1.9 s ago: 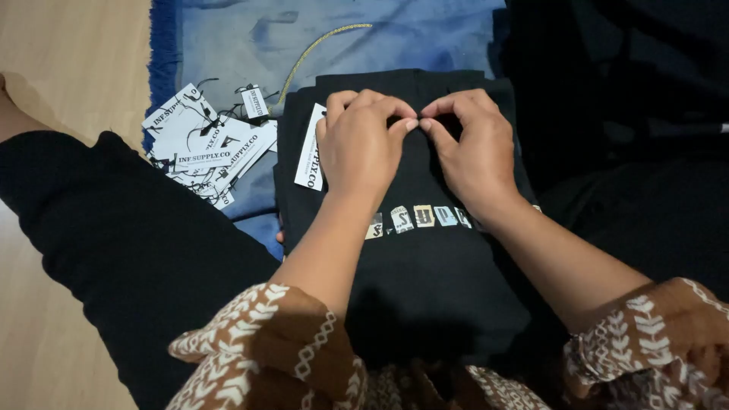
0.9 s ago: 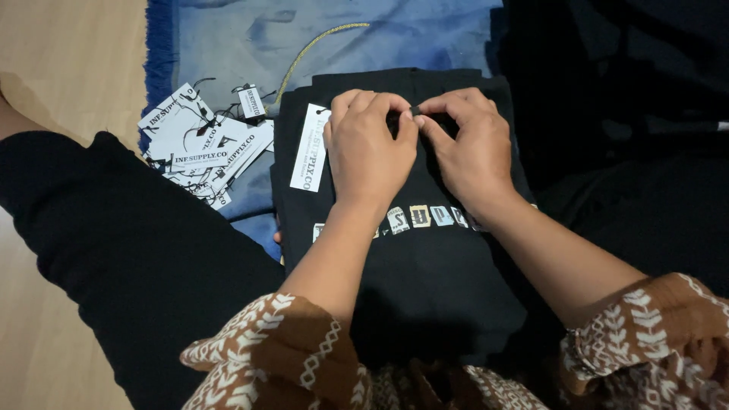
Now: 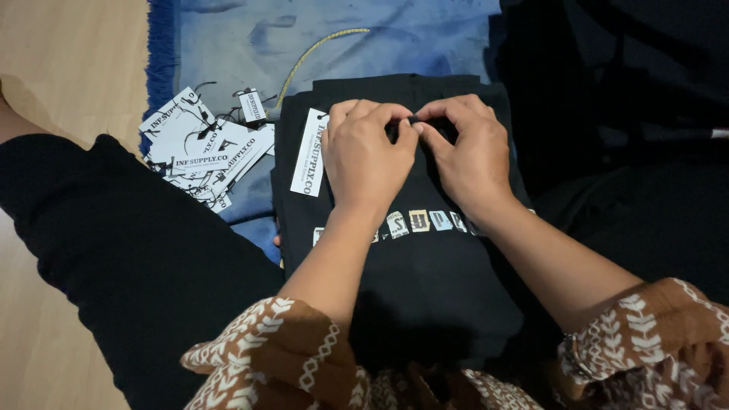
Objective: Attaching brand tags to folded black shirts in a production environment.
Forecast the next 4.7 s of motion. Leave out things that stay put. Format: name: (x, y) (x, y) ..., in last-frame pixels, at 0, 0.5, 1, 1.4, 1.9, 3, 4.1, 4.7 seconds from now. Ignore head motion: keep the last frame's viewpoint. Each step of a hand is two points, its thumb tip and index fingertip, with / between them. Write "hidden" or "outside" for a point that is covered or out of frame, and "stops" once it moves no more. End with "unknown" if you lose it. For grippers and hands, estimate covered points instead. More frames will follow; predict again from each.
white brand tag with black string: (310, 153) (307, 155) (307, 156) (306, 166) (386, 121) (384, 119) (401, 137) (405, 139)
left hand: (404, 123)/(407, 126) (404, 128)/(407, 133) (403, 126)/(408, 130) (400, 122)/(401, 128) (413, 114)/(383, 98) (371, 121)/(378, 101) (406, 148)/(402, 128) (423, 140)/(405, 123)
right hand: (419, 129)/(420, 120) (419, 130)/(416, 120) (425, 122)/(423, 126) (507, 95)/(501, 94) (546, 105)/(536, 115) (435, 133)/(435, 124) (453, 122)/(452, 127) (453, 124)/(456, 127)

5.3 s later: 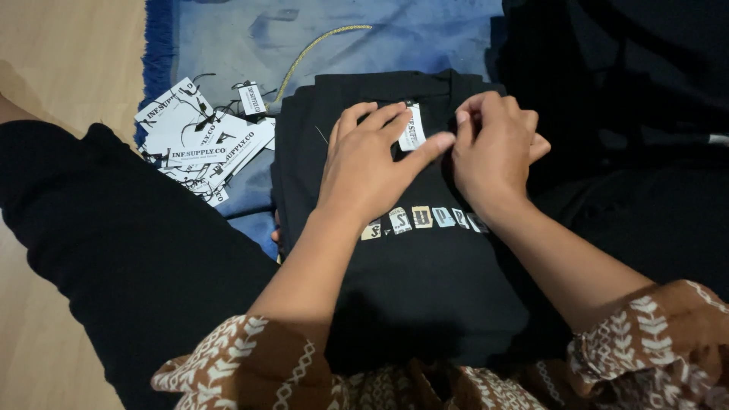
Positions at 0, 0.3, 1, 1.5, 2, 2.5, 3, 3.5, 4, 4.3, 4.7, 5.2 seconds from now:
white brand tag with black string: (412, 131) (414, 118) (409, 112) (409, 112) (409, 111) (407, 107) (402, 107) stops
left hand: (446, 139)/(406, 117) (413, 111)/(408, 117) (403, 100)/(398, 123) (404, 98)/(399, 123) (400, 93)/(399, 121) (396, 101)/(404, 122) (386, 90)/(397, 113) (384, 87)/(401, 108) (387, 91)/(399, 114) (388, 96)/(402, 115) (382, 91)/(399, 113) (383, 89)/(400, 112)
right hand: (462, 117)/(464, 119) (435, 134)/(433, 128) (411, 147)/(434, 151) (397, 155)/(424, 151) (422, 148)/(426, 143) (436, 105)/(435, 93) (412, 137)/(418, 110) (384, 170)/(431, 137) (389, 152)/(425, 161) (393, 145)/(423, 136) (391, 152)/(412, 119) (391, 144)/(417, 119)

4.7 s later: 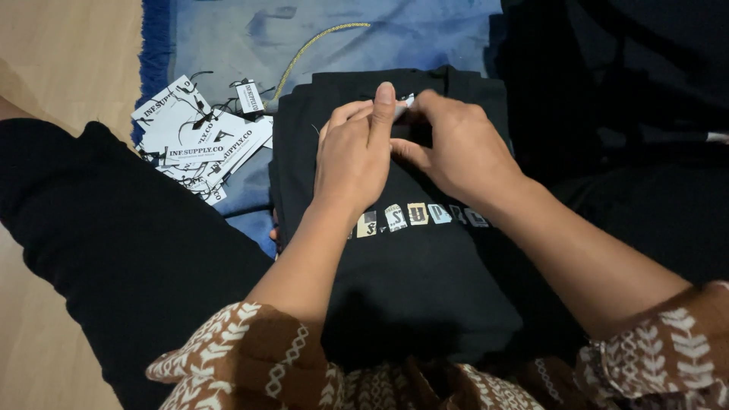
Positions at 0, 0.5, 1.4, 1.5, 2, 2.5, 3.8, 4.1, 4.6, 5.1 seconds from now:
right hand: (393, 152)/(414, 119) (392, 144)/(418, 119) (391, 149)/(408, 152) (394, 146)/(409, 153) (389, 155)/(404, 159) (387, 140)/(404, 139) (449, 140)/(447, 123) (445, 126)/(428, 127) (401, 135)/(411, 111) (398, 137)/(408, 124)

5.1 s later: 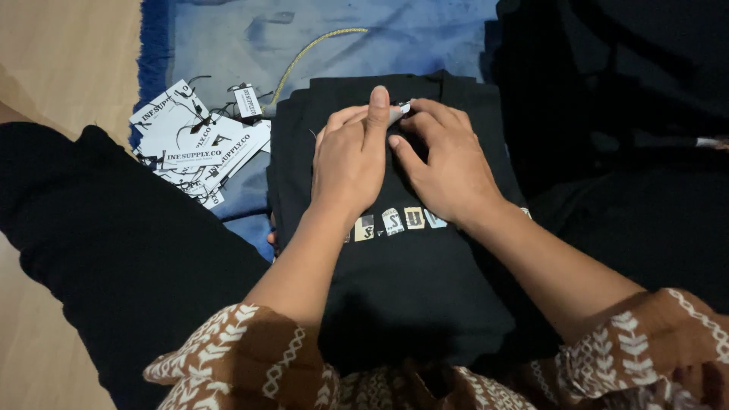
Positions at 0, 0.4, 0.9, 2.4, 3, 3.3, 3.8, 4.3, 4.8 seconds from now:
left hand: (376, 94)/(396, 116) (384, 94)/(398, 117) (408, 108)/(401, 119) (376, 96)/(393, 122) (381, 97)/(396, 123) (380, 98)/(395, 122) (381, 96)/(395, 123) (374, 93)/(391, 122) (374, 93)/(392, 118)
right hand: (395, 141)/(405, 128) (391, 142)/(399, 130) (393, 152)/(404, 143) (385, 154)/(393, 140) (386, 148)/(387, 141) (386, 149)/(396, 137) (389, 148)/(421, 124) (392, 141)/(413, 111) (391, 140)/(411, 117)

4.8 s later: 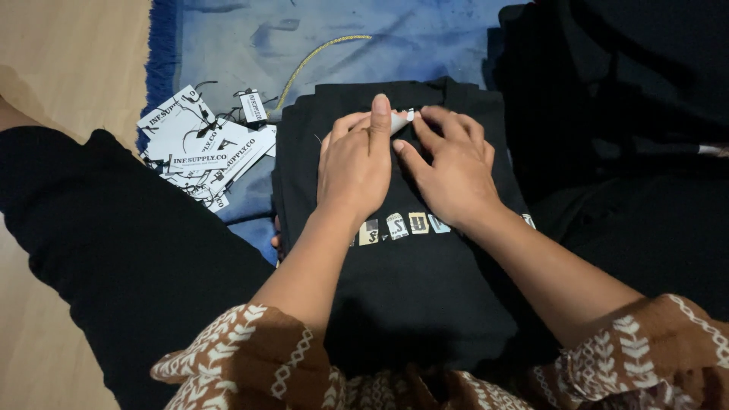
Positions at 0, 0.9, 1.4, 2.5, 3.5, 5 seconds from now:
white brand tag with black string: (400, 121) (401, 126) (402, 128) (401, 129) (405, 139) (395, 123)
left hand: (380, 96)/(396, 121) (416, 117)/(405, 119) (428, 124)/(403, 116) (428, 126)/(400, 117) (366, 104)/(359, 98) (386, 109)/(393, 130)
right hand: (396, 143)/(416, 120) (402, 149)/(404, 133) (408, 147)/(421, 148) (407, 145)/(430, 141) (435, 145)/(438, 102) (437, 153)/(416, 126)

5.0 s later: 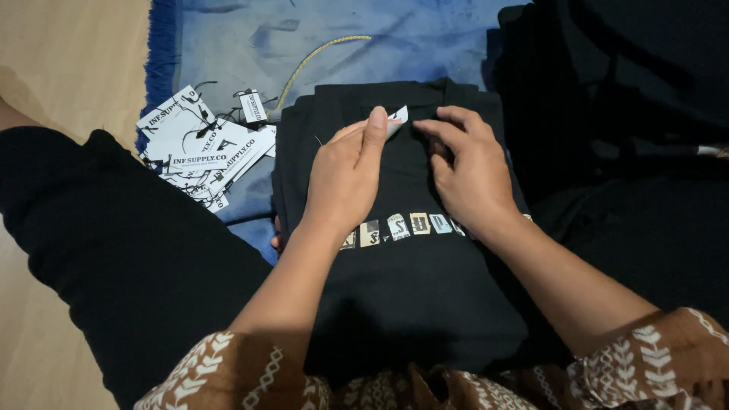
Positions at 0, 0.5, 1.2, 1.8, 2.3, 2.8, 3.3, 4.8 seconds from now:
white brand tag with black string: (394, 124) (396, 122) (398, 121) (399, 120) (398, 121) (397, 121) (396, 120) (393, 141)
left hand: (383, 111)/(392, 131) (380, 111)/(391, 129) (410, 134)/(405, 132) (401, 128)/(400, 133) (402, 128)/(400, 133) (401, 128)/(399, 132) (396, 127)/(397, 134) (355, 132)/(322, 119)
right hand: (437, 154)/(416, 127) (440, 156)/(409, 127) (431, 155)/(416, 133) (405, 151)/(418, 150) (401, 155)/(407, 145) (404, 151)/(422, 142) (390, 153)/(403, 158) (429, 146)/(437, 125)

